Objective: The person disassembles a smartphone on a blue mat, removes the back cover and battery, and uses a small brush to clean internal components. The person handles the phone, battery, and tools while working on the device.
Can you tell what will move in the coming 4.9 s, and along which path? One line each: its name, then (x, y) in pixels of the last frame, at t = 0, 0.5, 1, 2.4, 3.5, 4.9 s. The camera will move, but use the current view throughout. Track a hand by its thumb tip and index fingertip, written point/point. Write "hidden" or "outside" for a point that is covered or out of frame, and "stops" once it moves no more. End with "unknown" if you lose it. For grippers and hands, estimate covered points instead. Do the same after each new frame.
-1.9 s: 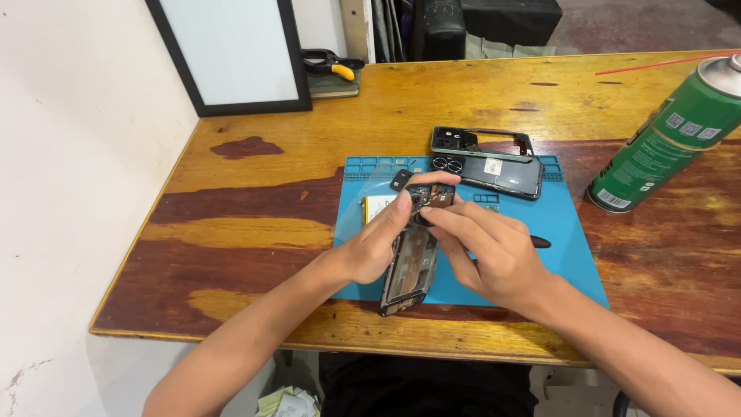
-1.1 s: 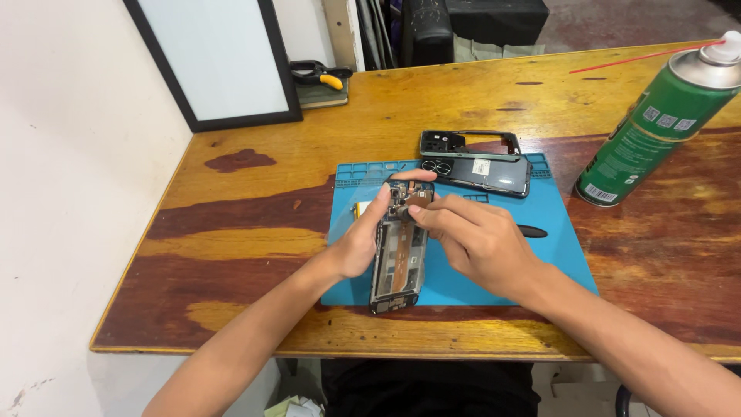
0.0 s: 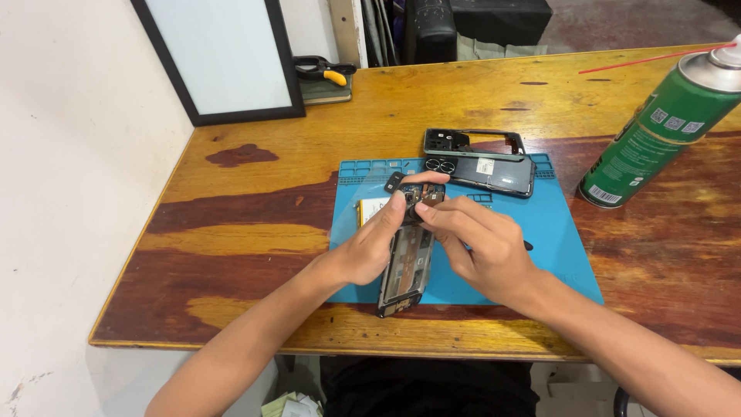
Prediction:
small black-handled brush: (471, 227) (471, 231) (477, 230) (479, 222) (481, 221) (489, 221)
left hand: (394, 193)/(446, 180) (387, 190)/(443, 180) (383, 188)/(441, 181) (383, 207)/(442, 180) (383, 213)/(445, 182) (389, 219)/(451, 183)
right hand: (431, 223)/(421, 208) (429, 233)/(418, 222) (426, 240)/(416, 226) (431, 223)/(421, 204) (436, 220)/(423, 194) (438, 221)/(436, 198)

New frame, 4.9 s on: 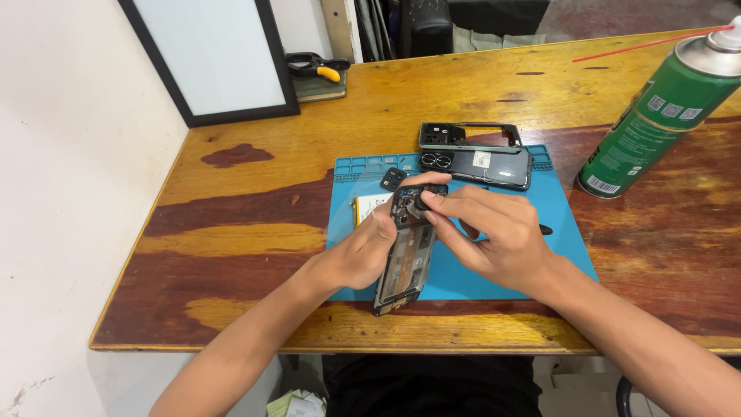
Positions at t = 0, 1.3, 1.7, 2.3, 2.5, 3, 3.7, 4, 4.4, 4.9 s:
small black-handled brush: (482, 217) (483, 218) (477, 218) (483, 222) (486, 219) (499, 218) stops
left hand: (379, 218)/(443, 179) (378, 219)/(443, 182) (384, 224)/(446, 185) (388, 223)/(449, 196) (388, 224)/(448, 186) (387, 220)/(445, 181) (381, 216)/(441, 178) stops

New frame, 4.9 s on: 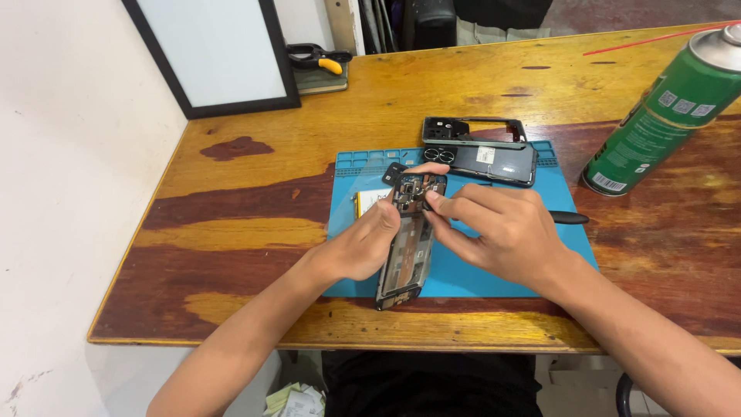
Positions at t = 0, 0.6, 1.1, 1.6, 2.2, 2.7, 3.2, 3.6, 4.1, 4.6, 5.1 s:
opened smartphone chassis: (410, 243) (408, 243) (409, 243) (406, 242) (398, 235) (398, 236) (399, 237) (400, 246) (401, 242) (403, 235) (389, 209)
small black-handled brush: (504, 212) (487, 216) (486, 216) (487, 220) (467, 239) (467, 239) (467, 250) (455, 247) (459, 244) (487, 215) (479, 229)
left hand: (384, 207)/(442, 172) (382, 208)/(439, 169) (382, 207)/(441, 170) (378, 204)/(438, 169) (399, 187)/(428, 169) (393, 216)/(431, 169) (396, 228)/(434, 174) (388, 227)/(435, 195) (398, 211)/(437, 178) (411, 202)/(423, 161) (405, 188)/(384, 133)
right hand: (433, 216)/(433, 201) (425, 223)/(418, 200) (427, 222)/(420, 198) (422, 232)/(418, 212) (408, 256)/(400, 251) (405, 255)/(395, 246) (411, 281)/(397, 263) (407, 271)/(386, 246) (405, 263)/(390, 254) (431, 222)/(421, 201) (426, 233)/(424, 219)

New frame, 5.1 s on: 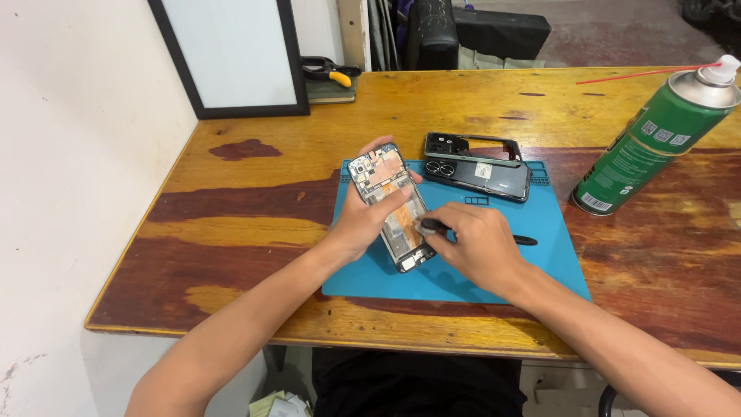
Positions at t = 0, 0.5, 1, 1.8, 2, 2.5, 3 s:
opened smartphone chassis: (393, 208) (405, 218) (408, 219) (408, 212) (417, 213) (438, 251) (438, 270)
small black-handled brush: (476, 232) (484, 224) (470, 228) (461, 218) (466, 202) (487, 217) (474, 225)
left hand: (409, 189)/(392, 138) (412, 211)/(404, 147) (419, 211)/(412, 149) (419, 210)/(402, 144) (425, 212)/(378, 136) (412, 217)/(395, 217) (416, 262)/(415, 249)
right hand: (426, 233)/(425, 220) (428, 220)/(434, 200) (429, 226)/(431, 206) (436, 219)/(433, 204) (443, 206)/(443, 197) (452, 226)/(443, 214) (459, 242)/(453, 231)

